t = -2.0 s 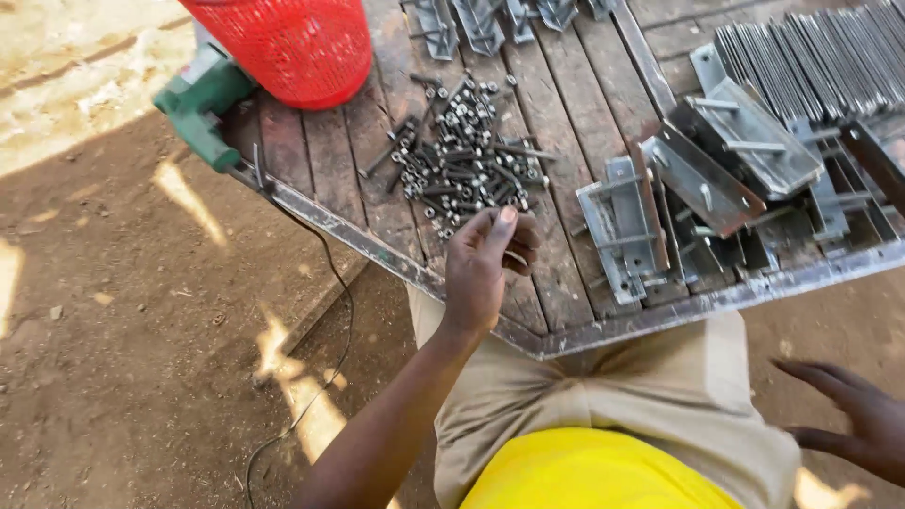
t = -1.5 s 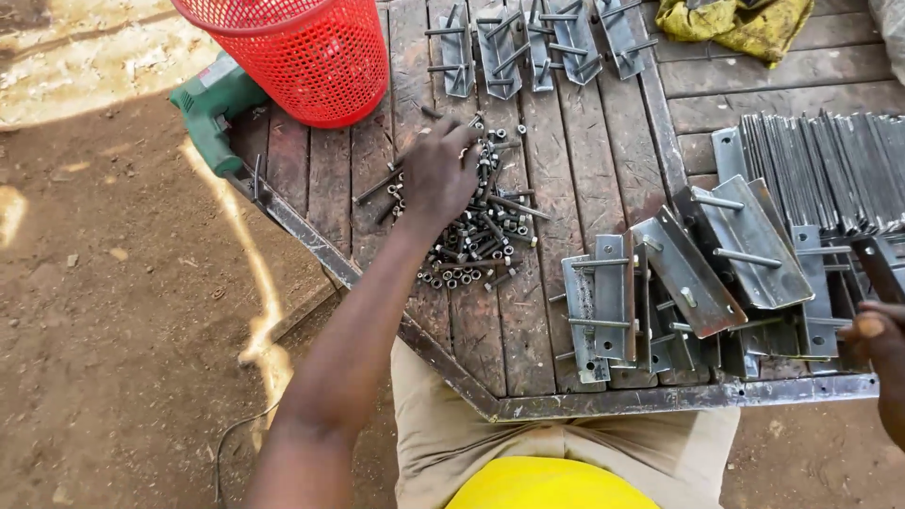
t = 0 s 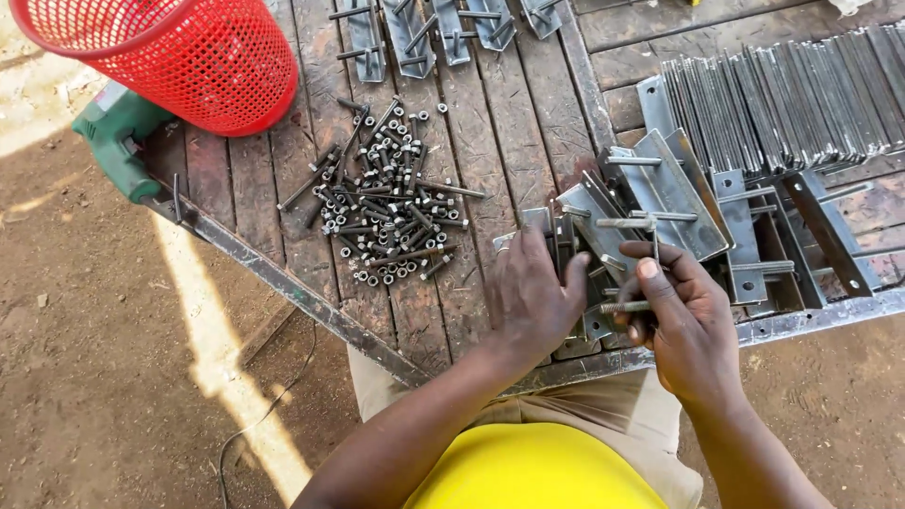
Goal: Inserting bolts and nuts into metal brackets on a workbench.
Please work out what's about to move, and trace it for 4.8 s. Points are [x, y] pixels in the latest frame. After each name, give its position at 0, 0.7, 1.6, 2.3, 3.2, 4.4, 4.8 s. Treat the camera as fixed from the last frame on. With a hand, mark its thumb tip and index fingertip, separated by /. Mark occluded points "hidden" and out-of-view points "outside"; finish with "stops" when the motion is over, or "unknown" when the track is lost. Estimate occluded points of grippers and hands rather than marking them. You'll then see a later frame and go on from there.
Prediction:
steel angle bracket: [537, 233] [521, 235] [520, 247] stops
long thin bolt: [656, 252] [643, 251] [459, 211] hidden [271, 150] [260, 160] [260, 160]
pair of hex bolts: [626, 305] [588, 280] hidden hidden hidden hidden [434, 285]
left hand: [584, 263]/[543, 221] [523, 238]/[526, 234] [412, 218]/[413, 200] [335, 141]/[326, 137] [266, 159]/[253, 148] [303, 215]/[307, 212] [443, 307]/[430, 267]
right hand: [650, 263]/[630, 247] [607, 290]/[626, 228] [527, 277]/[526, 233] [463, 290]/[460, 265] [427, 294]/[427, 276] [425, 301]/[423, 279] [452, 294]/[456, 299]

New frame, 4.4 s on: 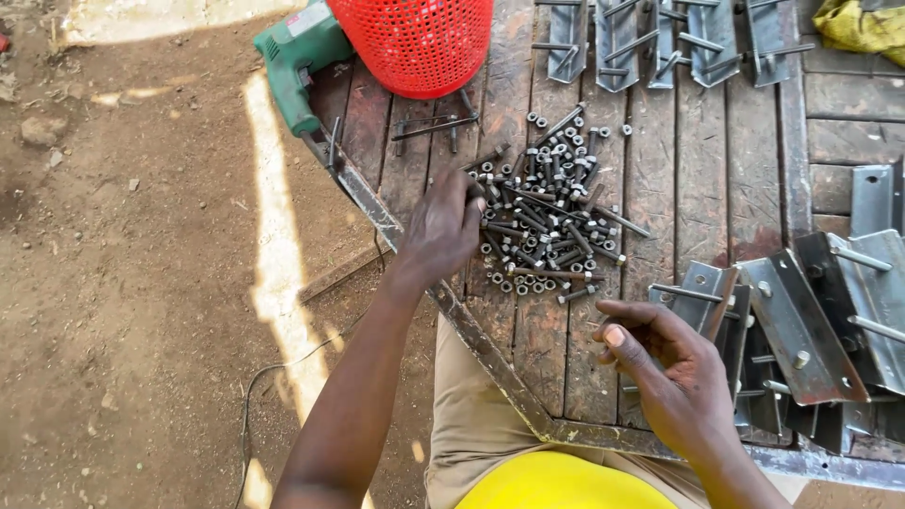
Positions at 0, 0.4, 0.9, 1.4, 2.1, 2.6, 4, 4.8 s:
steel angle bracket: [703, 297] [703, 297] [703, 297] [708, 317] [680, 348] [675, 359] [667, 381] [657, 325]
pair of hex bolts: hidden [622, 322] [720, 380] [897, 394] [728, 338] [713, 324] hidden hidden
left hand: [482, 200]/[479, 196] [629, 349]/[635, 305] [709, 394]/[755, 288] [721, 340]/[715, 331] [665, 301]/[670, 316] [668, 309]/[682, 332] [653, 320]/[639, 287] [616, 277]/[653, 272]
right hand: [610, 336]/[602, 309] [637, 337]/[634, 343] [732, 386]/[726, 381] outside/[903, 398] [772, 306]/[748, 312] [740, 292]/[745, 305] [700, 337]/[689, 331] [725, 373]/[707, 368]

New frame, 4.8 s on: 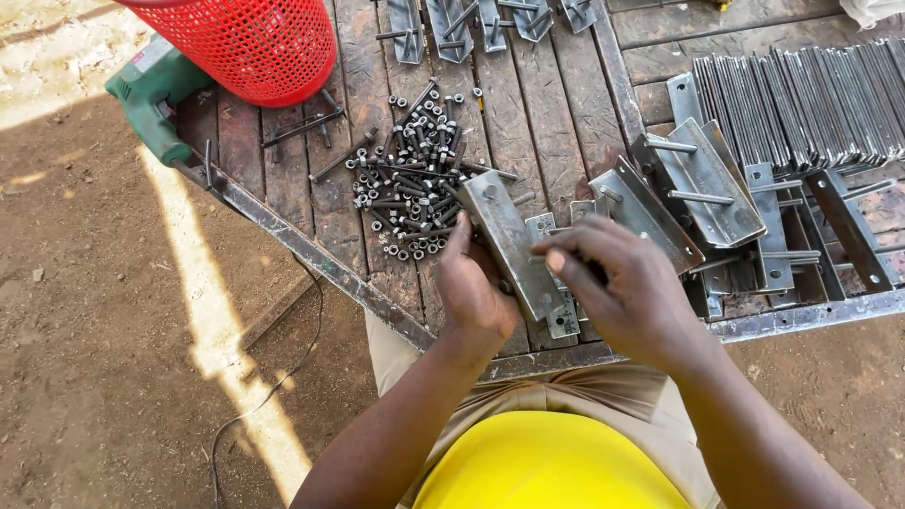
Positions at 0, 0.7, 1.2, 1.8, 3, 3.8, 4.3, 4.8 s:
steel angle bracket: [509, 243] [493, 236] [488, 209] [389, 12] [356, 22] [360, 50] stops
steel angle bracket: [554, 283] [554, 283] [554, 283] [554, 283] [554, 283] [546, 266] [549, 262] [497, 250]
left hand: [463, 210]/[495, 199] [454, 213]/[473, 198] [449, 179]/[473, 171] outside [359, 3]/outside [542, 226]/[521, 221] [546, 263]/[530, 242] [476, 254]/[471, 237]
right hand: [551, 259]/[540, 261] [531, 306]/[541, 282] [551, 273]/[554, 257] [565, 294]/[557, 284] [543, 284]/[539, 280] [617, 264]/[620, 255] [564, 304]/[569, 295] [559, 284]/[563, 275]

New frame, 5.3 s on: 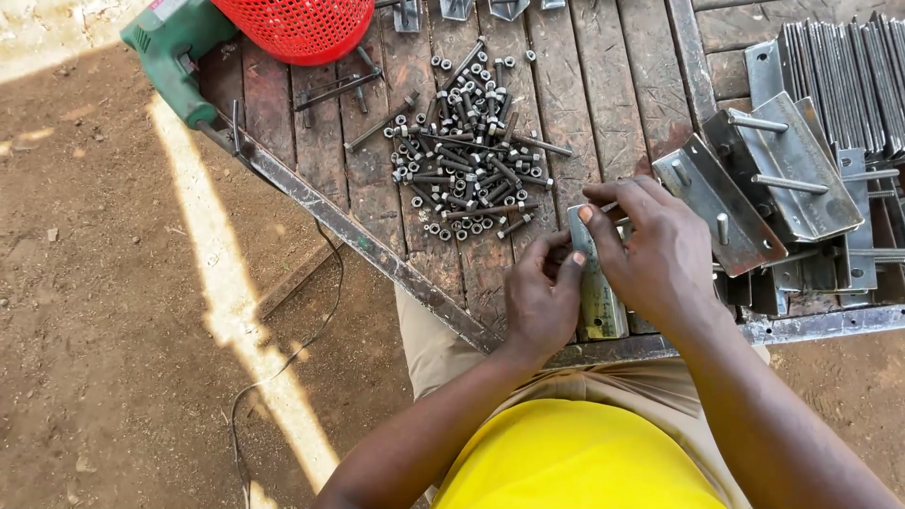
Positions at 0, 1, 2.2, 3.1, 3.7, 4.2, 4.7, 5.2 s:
steel angle bracket: [595, 276] [632, 288] stops
pair of hex bolts: hidden [567, 257] [584, 263] [569, 268] [587, 243] [543, 284] [577, 249] [573, 275]
left hand: [578, 256]/[577, 241] [502, 232]/[504, 223] [531, 258]/[555, 236] [443, 221]/[558, 188] [448, 214]/[574, 188] [460, 216]/[585, 197] [560, 242]/[574, 204] [524, 246]/[556, 241]
right hand: [589, 208]/[588, 195] [565, 273]/[555, 268] [593, 280]/[577, 282] [580, 291]/[577, 317] [594, 261]/[588, 291] [559, 290]/[556, 317] [580, 250]/[584, 281] [591, 293]/[590, 289]

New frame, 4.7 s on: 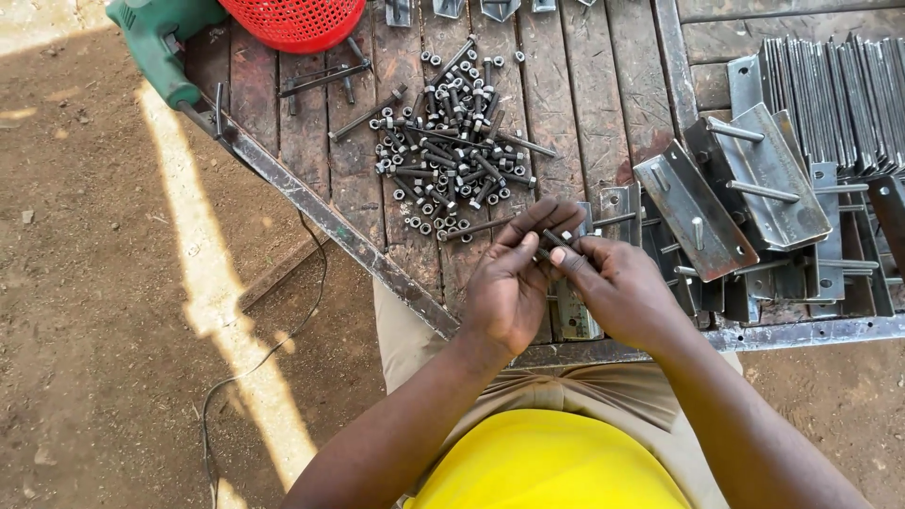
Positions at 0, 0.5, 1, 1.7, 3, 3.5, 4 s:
steel angle bracket: [575, 283] [575, 283] [599, 275] [552, 233] [551, 179] [650, 13] outside
pair of hex bolts: [553, 246] [548, 272] [613, 214] [606, 224] hidden hidden hidden
left hand: [536, 238]/[552, 200] [501, 242]/[533, 238] [588, 266]/[583, 263] [535, 213]/[542, 224] [540, 156]/[531, 181] [525, 155]/[549, 165] [562, 197]/[575, 213]
right hand: [556, 247]/[559, 279] [564, 289]/[564, 286] [609, 222]/[619, 214] [606, 267]/[598, 230] [585, 214]/[577, 201] [671, 47]/[651, 37] outside

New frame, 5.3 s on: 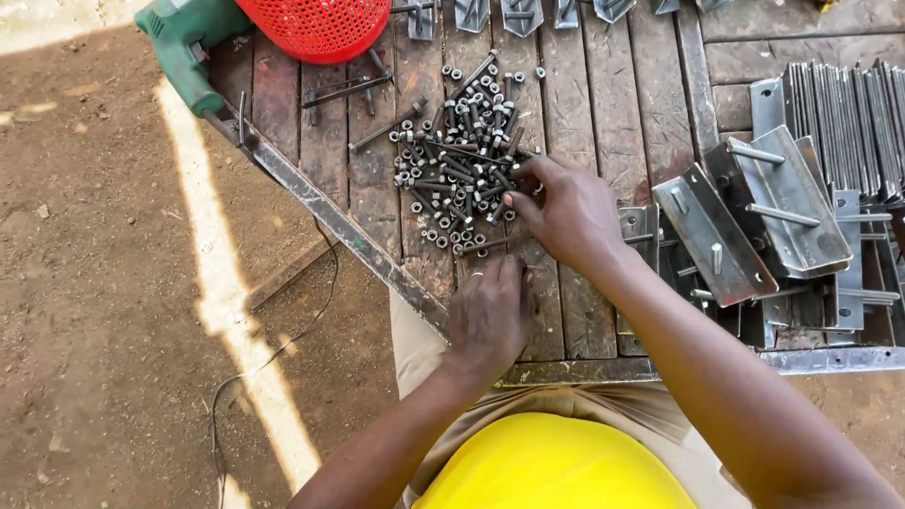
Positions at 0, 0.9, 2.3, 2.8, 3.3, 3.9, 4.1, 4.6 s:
steel angle bracket: [639, 247] [639, 247] [639, 247] [639, 247] [639, 247] [613, 255] [611, 265] [614, 288]
pair of hex bolts: hidden [560, 226] [541, 297] [604, 264] [733, 225] [680, 218] [663, 215] [678, 246]
left hand: [519, 297]/[514, 264] [449, 204]/[465, 207] [467, 203]/[585, 180] [575, 240]/[612, 212] [628, 251]/[620, 256] [583, 231]/[592, 232] [580, 234]/[604, 247] [591, 255]/[614, 276]
right hand: [516, 198]/[518, 180] [565, 187]/[547, 200] [567, 313]/[551, 309] [594, 270]/[606, 262] [762, 223]/[759, 228] [714, 227]/[693, 217] [697, 218]/[677, 210] [634, 250]/[675, 241]

